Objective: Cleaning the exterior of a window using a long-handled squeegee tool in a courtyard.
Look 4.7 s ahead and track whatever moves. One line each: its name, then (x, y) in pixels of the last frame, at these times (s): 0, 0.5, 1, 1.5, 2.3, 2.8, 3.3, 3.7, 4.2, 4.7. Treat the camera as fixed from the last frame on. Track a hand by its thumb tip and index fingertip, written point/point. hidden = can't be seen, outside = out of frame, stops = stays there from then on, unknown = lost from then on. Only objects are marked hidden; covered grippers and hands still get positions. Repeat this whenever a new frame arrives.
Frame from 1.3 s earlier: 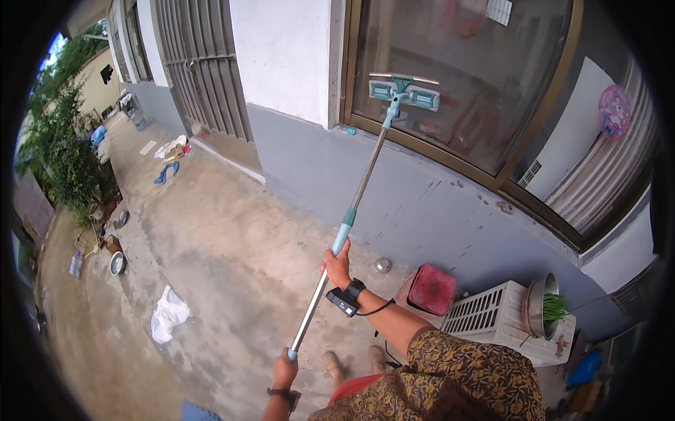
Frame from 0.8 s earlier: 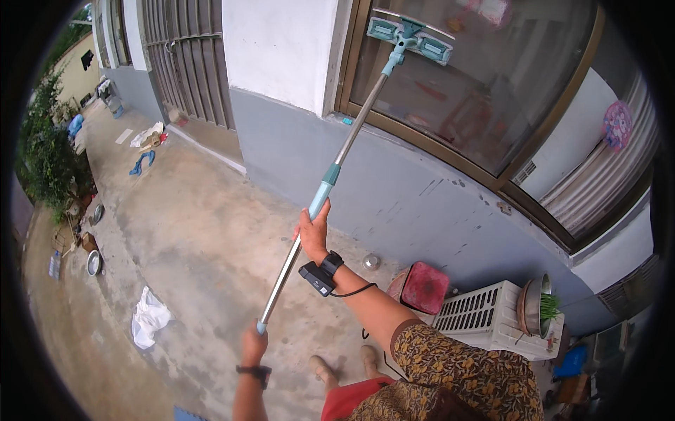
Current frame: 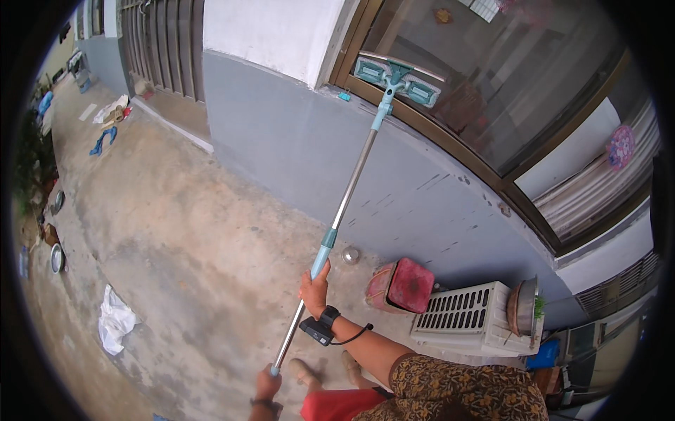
long-handled teal window squeegee: (332, 232) (362, 156) (354, 241) (399, 273) (400, 214) (409, 250) (389, 254) (371, 237) (516, 129) hidden
left hand: (278, 371)/(276, 368) (276, 321)/(274, 315) (288, 372)/(287, 368) (294, 369)/(294, 366) (326, 340)/(323, 338) (316, 383)/(314, 377) (285, 400)/(283, 395) (282, 386)/(282, 382) (360, 348)/(348, 332) (556, 168)/(563, 129)
right hand: (306, 271)/(324, 257) (331, 189)/(355, 171) (329, 278)/(345, 265) (370, 295)/(377, 291) (391, 240)/(398, 240) (385, 285)/(391, 286) (374, 313)/(373, 310) (371, 303)/(371, 300) (487, 147)/(504, 140) (587, 62)/(594, 55)

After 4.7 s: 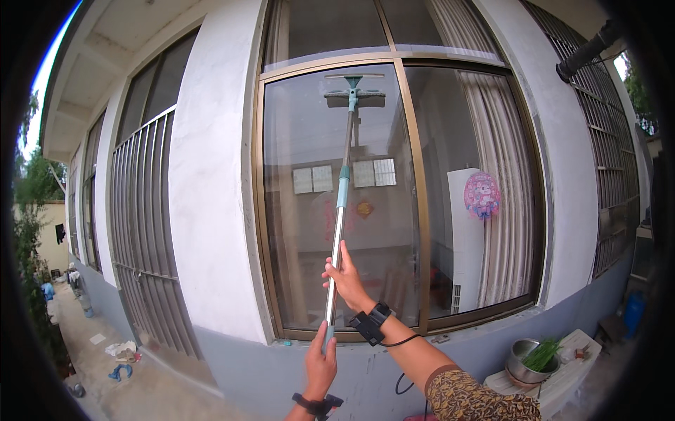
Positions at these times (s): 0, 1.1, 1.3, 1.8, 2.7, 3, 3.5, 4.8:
long-handled teal window squeegee: (345, 175) (303, 403) outside outside hidden hidden hidden hidden
right hand: (328, 264)/(344, 240) (287, 401)/(293, 406) (240, 404)/(246, 411) outside unknown

